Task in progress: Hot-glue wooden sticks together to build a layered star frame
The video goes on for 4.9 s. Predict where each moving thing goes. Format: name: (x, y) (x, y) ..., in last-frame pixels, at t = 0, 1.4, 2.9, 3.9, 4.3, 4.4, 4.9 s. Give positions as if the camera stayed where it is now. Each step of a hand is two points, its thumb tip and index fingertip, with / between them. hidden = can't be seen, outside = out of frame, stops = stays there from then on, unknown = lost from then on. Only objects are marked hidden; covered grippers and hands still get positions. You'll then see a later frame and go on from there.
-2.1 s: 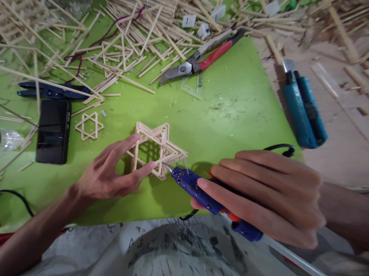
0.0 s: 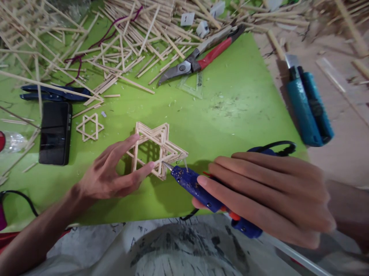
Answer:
blue hot glue gun: (212, 198) (216, 206) (214, 199) (210, 200) (214, 200) (217, 202) (215, 206)
right hand: (201, 190)/(201, 180) (200, 197)/(200, 184) (201, 194)/(200, 180) (199, 193)/(197, 182) (204, 194)/(200, 184) (204, 194)/(201, 183) (205, 198)/(199, 185)

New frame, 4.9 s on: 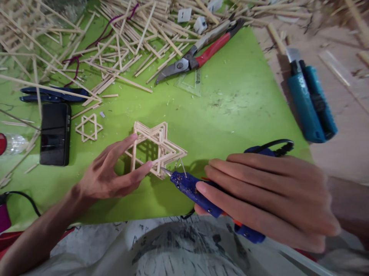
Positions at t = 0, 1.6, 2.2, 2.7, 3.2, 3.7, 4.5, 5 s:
blue hot glue gun: (213, 205) (251, 161) (223, 121) (225, 123) (225, 134) (224, 155) (227, 157) (225, 158)
left hand: (136, 170)/(149, 164) (136, 170)/(147, 165) (136, 169)/(145, 166) (136, 167)/(142, 167) (136, 167)/(141, 168) (134, 166)/(142, 167) (134, 166)/(147, 164) (134, 167)/(143, 167)
right hand: (203, 196)/(197, 184) (216, 165)/(213, 140) (197, 129)/(199, 121) (198, 133)/(199, 120) (198, 145)/(197, 127) (193, 170)/(194, 142) stops

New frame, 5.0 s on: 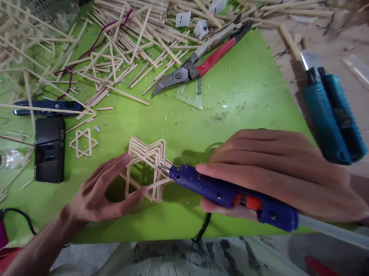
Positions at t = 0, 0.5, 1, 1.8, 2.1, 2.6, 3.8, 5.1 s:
blue hot glue gun: (231, 195) (230, 193) (228, 195) (227, 191) (229, 196) (226, 188) (227, 188) (261, 148)
right hand: (196, 202)/(196, 173) (194, 200)/(199, 168) (198, 198)/(199, 168) (199, 194)/(198, 170) (199, 193)/(198, 169) (198, 188)/(198, 165) (196, 185)/(193, 168) (220, 149)/(216, 134)

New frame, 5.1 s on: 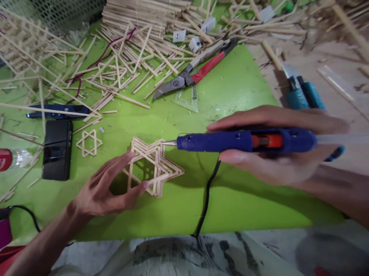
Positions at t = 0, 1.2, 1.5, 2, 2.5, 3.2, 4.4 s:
blue hot glue gun: (244, 141) (240, 204) (218, 222) (214, 251) (232, 252) hidden (280, 249)
layered wooden stick star frame: (152, 166) (150, 166) (150, 169) (151, 175) (147, 176) (158, 171) (87, 150)
left hand: (131, 184)/(141, 184) (134, 182)/(146, 179) (142, 187)/(147, 179) (148, 208)/(131, 153) (149, 191)/(121, 152) (143, 190)/(127, 142) (105, 188)/(4, 128)
right hand: (211, 143)/(209, 132) (218, 203)/(222, 188) (197, 223)/(199, 208) (193, 239)/(191, 232) (202, 240)/(202, 231) unknown

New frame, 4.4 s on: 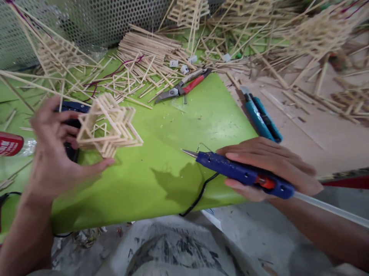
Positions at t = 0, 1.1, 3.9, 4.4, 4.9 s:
blue hot glue gun: (242, 172) (225, 170) hidden (207, 160) (212, 148)
layered wooden stick star frame: (110, 126) (147, 160) (150, 159) stops
left hand: (116, 164)/(63, 98) (149, 185)/(134, 137) (143, 170)/(147, 146) stops
right hand: (218, 171)/(224, 147) (203, 175)/(200, 157) unknown

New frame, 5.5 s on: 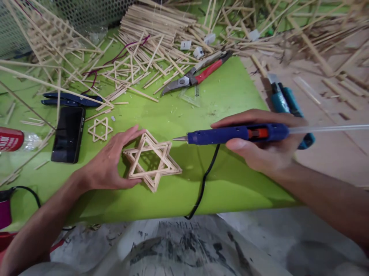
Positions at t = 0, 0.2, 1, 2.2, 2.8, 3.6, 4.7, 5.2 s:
blue hot glue gun: (236, 135) (239, 136) (230, 152) hidden (238, 165) (243, 157) hidden hidden
layered wooden stick star frame: (152, 160) (154, 160) (150, 153) (152, 154) (150, 154) (148, 155) (149, 157) (145, 152)
left hand: (138, 177)/(137, 126) (146, 182)/(140, 128) (150, 179)/(143, 134) (152, 176)/(148, 138) (151, 177)/(147, 142) (153, 176)/(144, 141) (147, 182)/(141, 127) (145, 171)/(134, 126)
right hand: (217, 136)/(213, 130) (218, 137)/(214, 130) (207, 155)/(205, 145) unknown

